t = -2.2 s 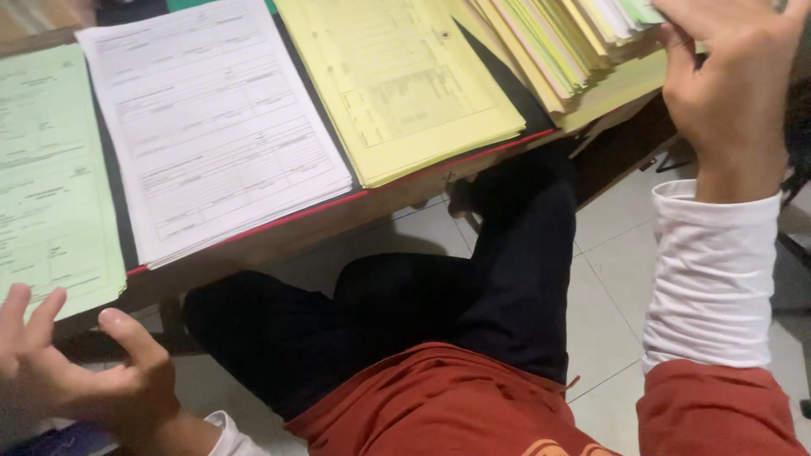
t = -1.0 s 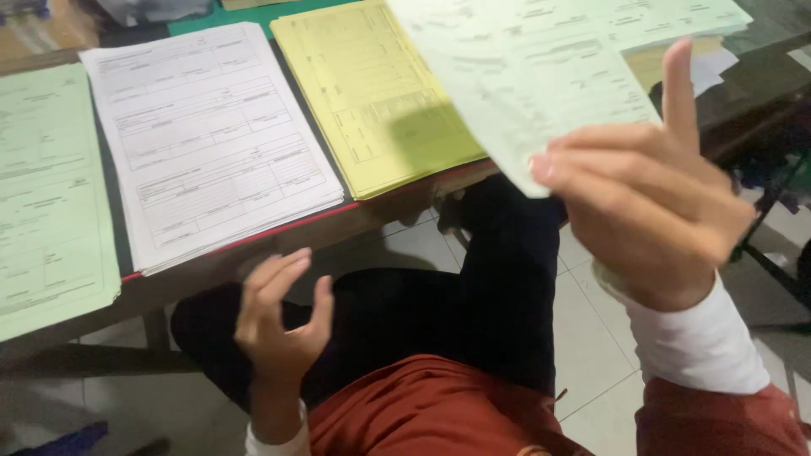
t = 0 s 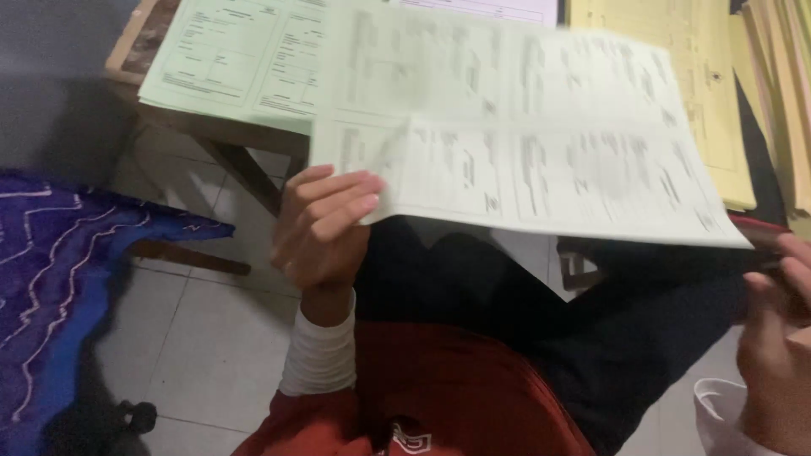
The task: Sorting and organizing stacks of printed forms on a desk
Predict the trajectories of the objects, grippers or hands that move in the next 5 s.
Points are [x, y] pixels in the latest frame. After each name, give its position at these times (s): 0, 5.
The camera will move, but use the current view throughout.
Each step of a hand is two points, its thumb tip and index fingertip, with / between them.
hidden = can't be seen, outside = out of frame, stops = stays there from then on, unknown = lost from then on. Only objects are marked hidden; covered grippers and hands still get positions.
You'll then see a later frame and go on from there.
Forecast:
green four-panel form: [507, 129] [513, 190]
left hand: [370, 206]/[372, 204] [248, 227]/[273, 190]
right hand: [735, 268]/[756, 259] [777, 188]/[766, 212]

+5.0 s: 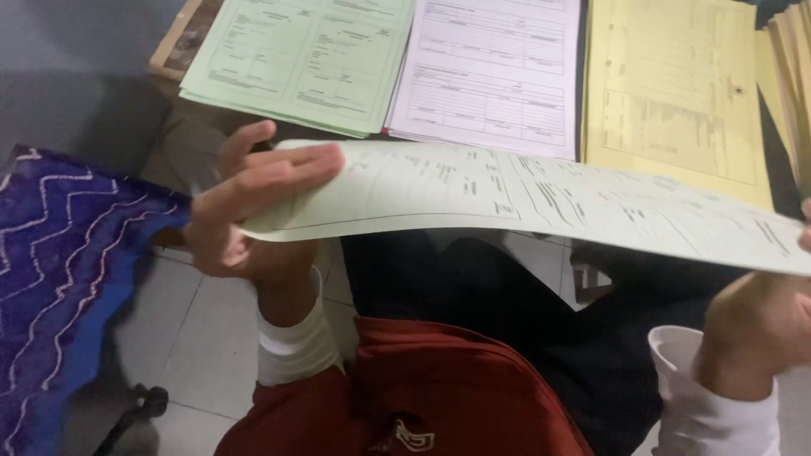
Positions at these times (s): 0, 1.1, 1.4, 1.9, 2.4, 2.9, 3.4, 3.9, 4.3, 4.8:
green four-panel form: [532, 196] [300, 66] [303, 64] [303, 64] [314, 17] [282, 24] [304, 22] stops
green four-panel form: hidden hidden hidden hidden hidden outside outside outside [601, 195] [604, 173]
left hand: [280, 218]/[307, 184] [304, 128]/[321, 101] [368, 145]/[350, 94] [372, 148]/[362, 99] [297, 106]/[312, 99] [302, 115]/[302, 96] [309, 133]/[317, 93] [425, 159]/[431, 138] [497, 175]/[514, 157] [510, 201]/[511, 209]
right hand: [797, 207]/[785, 230] [494, 264]/[498, 245] [485, 268]/[491, 249] [485, 269]/[488, 250] [518, 261]/[520, 243] outside outside outside [751, 269]/[697, 269] [627, 285]/[672, 244]

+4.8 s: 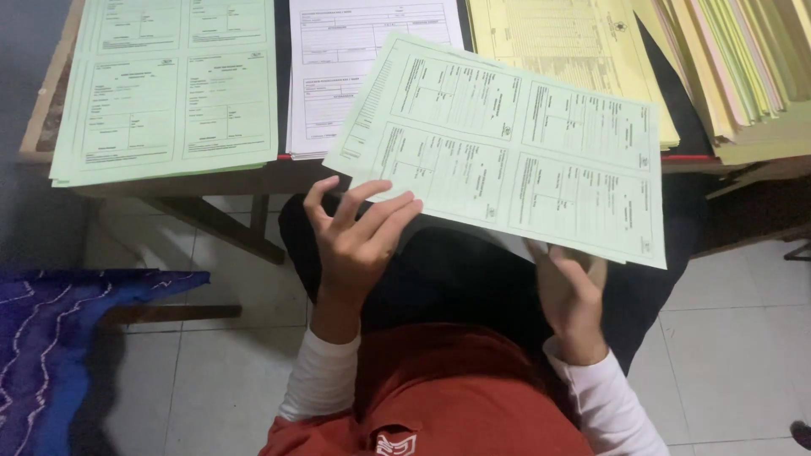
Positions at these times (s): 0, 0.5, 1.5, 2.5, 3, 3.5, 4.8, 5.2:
green four-panel form: [509, 146] [546, 149] [161, 82] [149, 85] [150, 76] [150, 76] hidden hidden
green form with dense tables: [348, 142] [388, 128] [518, 143] [513, 145] [515, 145] [518, 148] [184, 97] [180, 90]
left hand: [419, 202]/[423, 210] [404, 201]/[417, 197] [121, 208]/[117, 184] [253, 171]/[245, 154] [272, 161]/[246, 130] [297, 176]/[261, 136] [182, 183]/[198, 152] [208, 184]/[205, 144]
right hand: [554, 252]/[583, 202] [566, 221]/[564, 190] [546, 228]/[567, 179] [549, 235]/[564, 181] [550, 235]/[566, 184] [567, 217]/[570, 186] [520, 236]/[507, 228] [511, 241]/[502, 229]

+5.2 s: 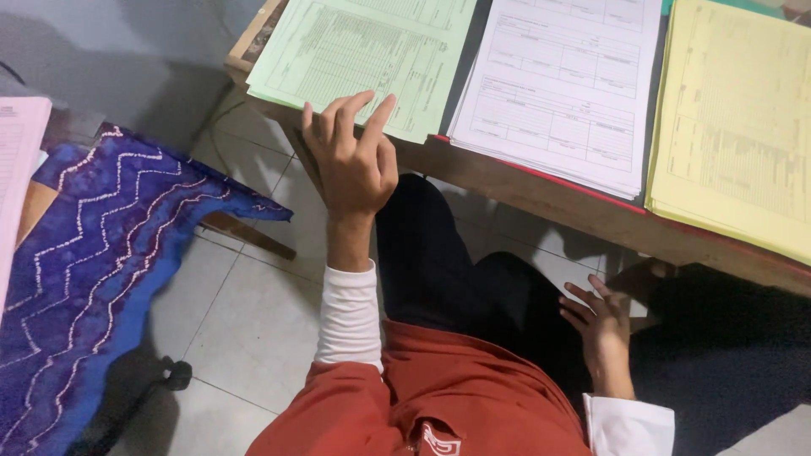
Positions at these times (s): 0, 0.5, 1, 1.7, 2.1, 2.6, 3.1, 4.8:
green form with dense tables: [367, 44] [370, 25] [370, 25] [370, 25] [370, 25] [370, 25] [370, 25] hidden
green form with blank tables: hidden outside outside outside [724, 261] [566, 181] [348, 75] [536, 36]
left hand: [379, 134]/[394, 99] [430, 143]/[413, 106] [452, 152]/[454, 127] [553, 203]/[520, 124] [531, 200]/[524, 144] [440, 185]/[435, 182] [293, 134]/[279, 130] [425, 155]/[397, 96]
right hand: [600, 295]/[592, 280] outside outside outside outside outside [731, 308]/[755, 291] outside

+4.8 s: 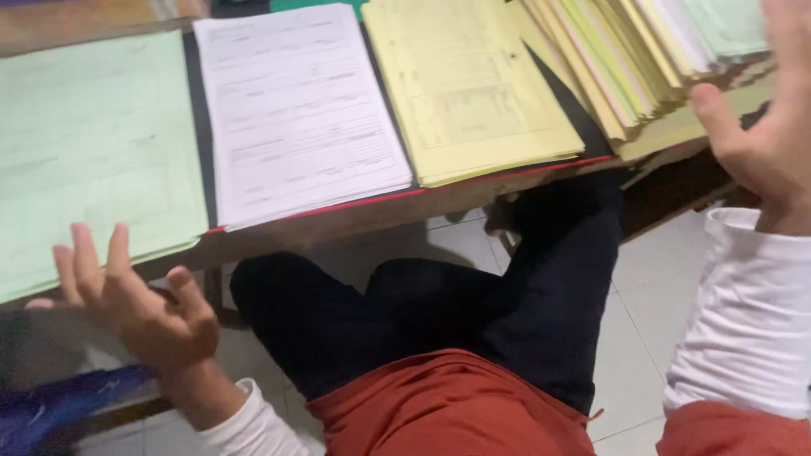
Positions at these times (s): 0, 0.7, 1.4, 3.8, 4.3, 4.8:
green form with dense tables: [732, 23] [786, 32] [590, 98] [52, 195] [55, 178] [69, 160]
green form with dense tables: hidden hidden [783, 24] hidden hidden [748, 19]
left hand: [171, 277]/[121, 230] [227, 279]/[188, 234] [342, 255]/[260, 212] [102, 258]/[114, 238] [131, 246]/[122, 225] [141, 264]/[126, 247]
right hand: [699, 81]/[739, 6] [751, 53]/[763, 53] [773, 207]/[753, 190] [574, 193]/[576, 188] [567, 194]/[561, 189] [730, 97]/[755, 34]

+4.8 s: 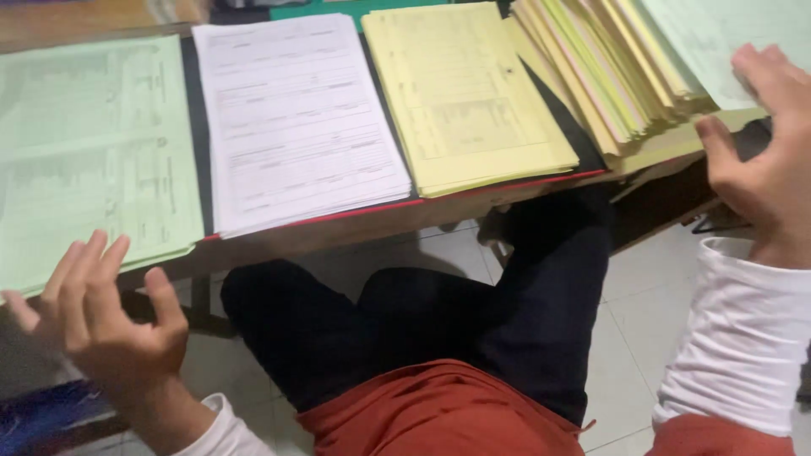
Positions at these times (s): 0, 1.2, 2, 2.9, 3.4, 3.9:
green form with dense tables: [735, 38] [448, 261] [129, 222] [89, 160] stops
left hand: [145, 264]/[129, 246] [232, 314]/[249, 302] [34, 316]/[40, 316] [147, 267]/[95, 231] [159, 230]/[118, 204] [232, 260]/[215, 240]

